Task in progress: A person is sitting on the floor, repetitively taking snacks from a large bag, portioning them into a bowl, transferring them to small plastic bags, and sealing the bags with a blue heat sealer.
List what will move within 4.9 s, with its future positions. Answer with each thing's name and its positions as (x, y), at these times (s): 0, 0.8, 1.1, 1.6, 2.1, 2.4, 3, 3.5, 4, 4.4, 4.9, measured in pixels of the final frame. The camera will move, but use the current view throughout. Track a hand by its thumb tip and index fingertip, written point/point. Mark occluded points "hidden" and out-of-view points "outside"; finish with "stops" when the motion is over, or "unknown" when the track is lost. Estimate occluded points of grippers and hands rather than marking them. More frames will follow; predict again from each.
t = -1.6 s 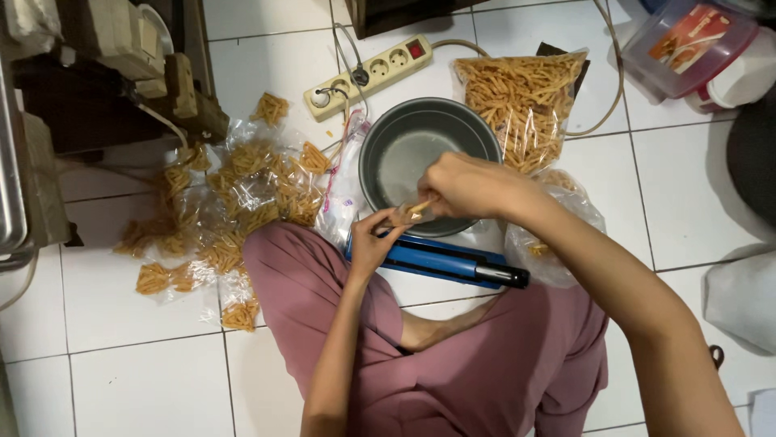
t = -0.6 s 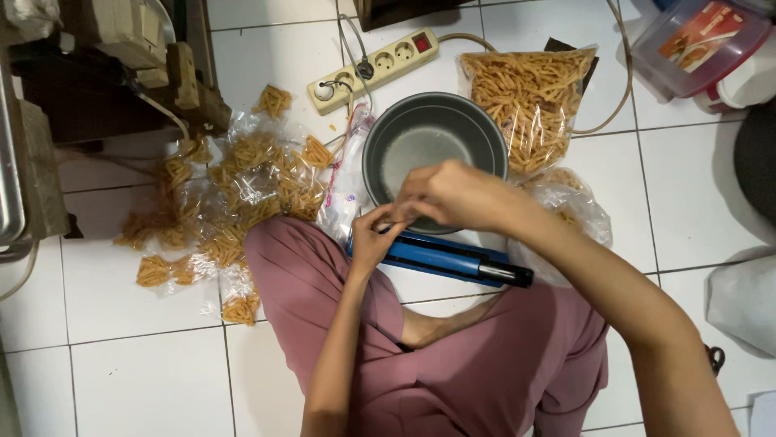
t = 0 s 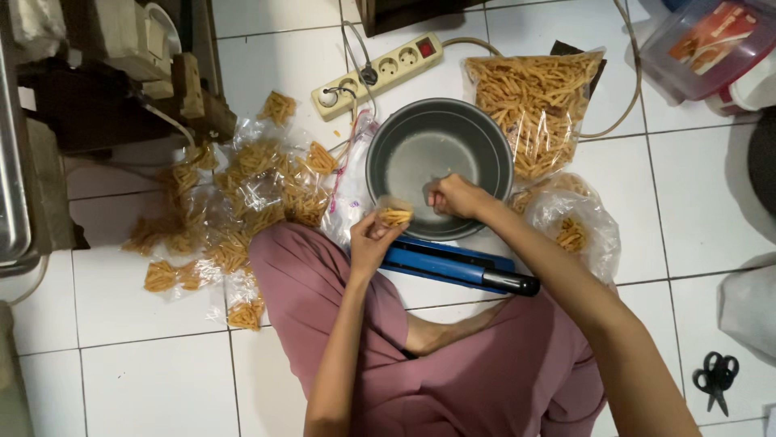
small clear plastic snack bag: (394, 214) (404, 223) (412, 220) (426, 216) (434, 222) (439, 224) (440, 218) (437, 222) (445, 227) (446, 229) (444, 241)
left hand: (412, 227)/(401, 218) (416, 231)/(407, 213) (421, 228)/(411, 209) (412, 207)/(423, 204) (428, 208)/(438, 207) (435, 212)/(444, 211) (434, 208)/(445, 206) (435, 205)/(444, 203) (436, 202)/(448, 200) (440, 217)/(441, 208) (431, 222)/(431, 220)
right hand: (436, 210)/(431, 204) (419, 216)/(400, 193) (424, 225)/(435, 216) (436, 227)/(456, 214) (442, 237)/(444, 226) (443, 239)/(443, 231) (447, 236)/(451, 223) (449, 223)/(451, 214) (444, 223)/(449, 214) (444, 222)/(447, 217) (444, 232)/(452, 230)

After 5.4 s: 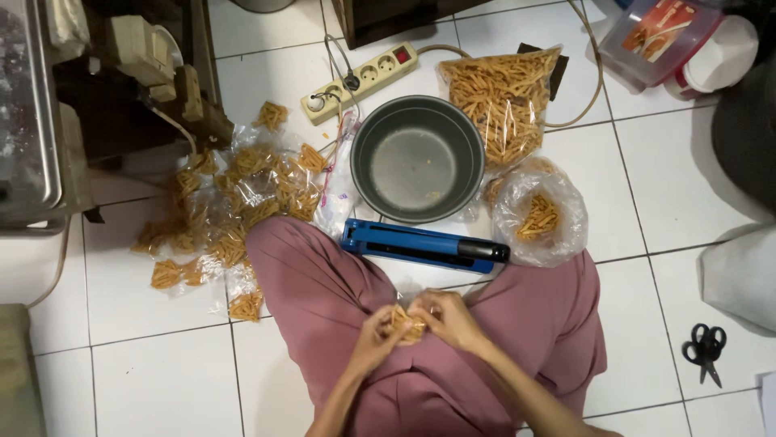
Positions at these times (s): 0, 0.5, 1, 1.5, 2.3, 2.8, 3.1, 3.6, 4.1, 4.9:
small clear plastic snack bag: (407, 320) (436, 284) (440, 267) stops
left hand: (412, 325)/(412, 315) (444, 285)/(439, 273) (445, 263)/(438, 257) (448, 264)/(442, 258) (445, 266)/(440, 259) (446, 264)/(440, 259) (446, 265)/(441, 260) (447, 265)/(441, 260) (445, 268)/(439, 264) (444, 266)/(433, 262)
right hand: (411, 309)/(410, 313) (444, 278)/(444, 269) (449, 255)/(451, 249) (450, 244)/(442, 237) (465, 231)/(457, 229) (470, 235)/(459, 218) (470, 234)/(458, 220) (470, 236)/(455, 223) (469, 238)/(455, 221) (457, 222)/(454, 216)

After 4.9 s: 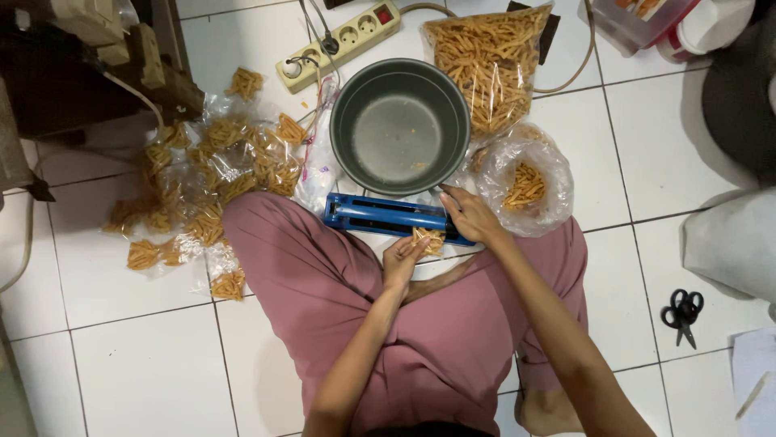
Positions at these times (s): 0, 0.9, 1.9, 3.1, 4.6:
right hand: (443, 193)/(440, 188) (442, 192)/(441, 187) (442, 197)/(449, 217) (451, 202)/(443, 202) (450, 202)/(442, 205)

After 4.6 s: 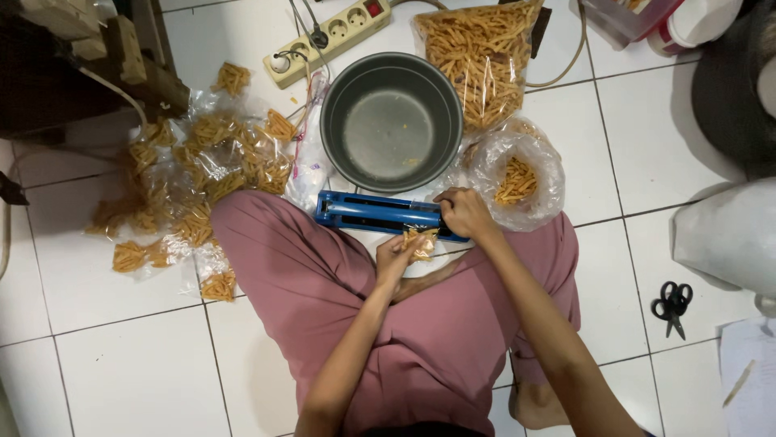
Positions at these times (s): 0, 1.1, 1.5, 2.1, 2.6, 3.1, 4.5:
small clear plastic snack bag: (420, 243) (419, 242) (419, 244) (414, 266) (365, 196) (376, 157) hidden
left hand: (429, 237)/(419, 234) (426, 247)/(421, 246) (428, 248)/(410, 236) (415, 251)/(412, 249) (357, 188)/(355, 181) (367, 140)/(369, 137) (211, 185)/(208, 193)
right hand: (444, 201)/(436, 204) (443, 201)/(436, 204) (445, 202)/(437, 206) (446, 198)/(440, 198) (441, 143)/(431, 111) (401, 101)/(405, 98) (522, 185)/(520, 177)

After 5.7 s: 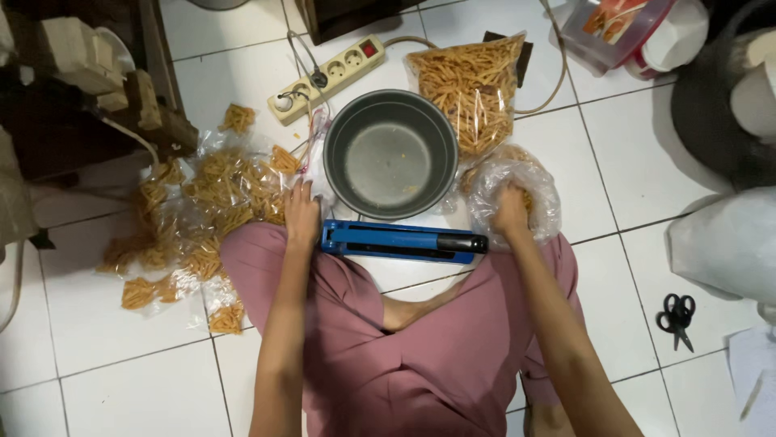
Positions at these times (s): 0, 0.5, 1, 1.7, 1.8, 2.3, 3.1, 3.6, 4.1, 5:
handful of orange snack sticks: hidden hidden hidden hidden hidden (513, 201) (545, 199) (406, 169) (391, 179) (391, 179)
left hand: (322, 201)/(320, 199) (316, 208)/(313, 208) (317, 207)/(314, 208) (316, 207)/(314, 207) (316, 207)/(314, 207) (316, 206)/(313, 206) (315, 208)/(314, 207) (316, 208)/(315, 207) (289, 198)/(291, 198) (366, 200)/(357, 197)
right hand: (494, 217)/(502, 188) (497, 211)/(502, 208) (495, 208)/(496, 211) (493, 207)/(496, 210) (491, 205)/(495, 209) (500, 205)/(500, 195) (536, 207)/(545, 193) (407, 176)/(408, 155) (419, 167)/(417, 144) (405, 165)/(413, 147)

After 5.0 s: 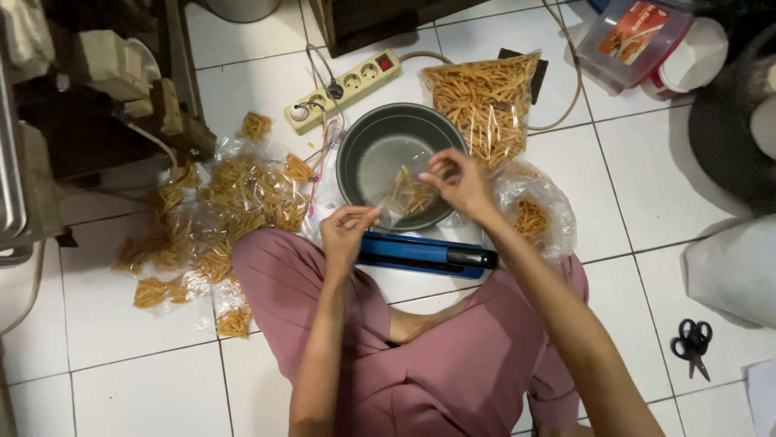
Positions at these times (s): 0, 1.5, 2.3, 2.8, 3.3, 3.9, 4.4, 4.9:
small clear plastic snack bag: (403, 194) (409, 225) (408, 228) (387, 227) (373, 217) (362, 217) (388, 208) (393, 210)
pinch of orange snack sticks: hidden hidden hidden hidden hidden (408, 175) (435, 151) (410, 187)
left hand: (382, 212)/(373, 208) (391, 224)/(392, 232) (400, 238)/(387, 209) (401, 236)/(387, 213) (390, 222)/(376, 199) (378, 219)/(366, 198) (401, 220)/(393, 188) (412, 212)/(401, 183)
right hand: (421, 178)/(430, 161) (423, 207)/(425, 201) (435, 216)/(438, 178) (398, 231)/(410, 231) (396, 195)/(398, 192) (413, 188)/(404, 167) (434, 163)/(437, 130) (409, 201)/(409, 199)

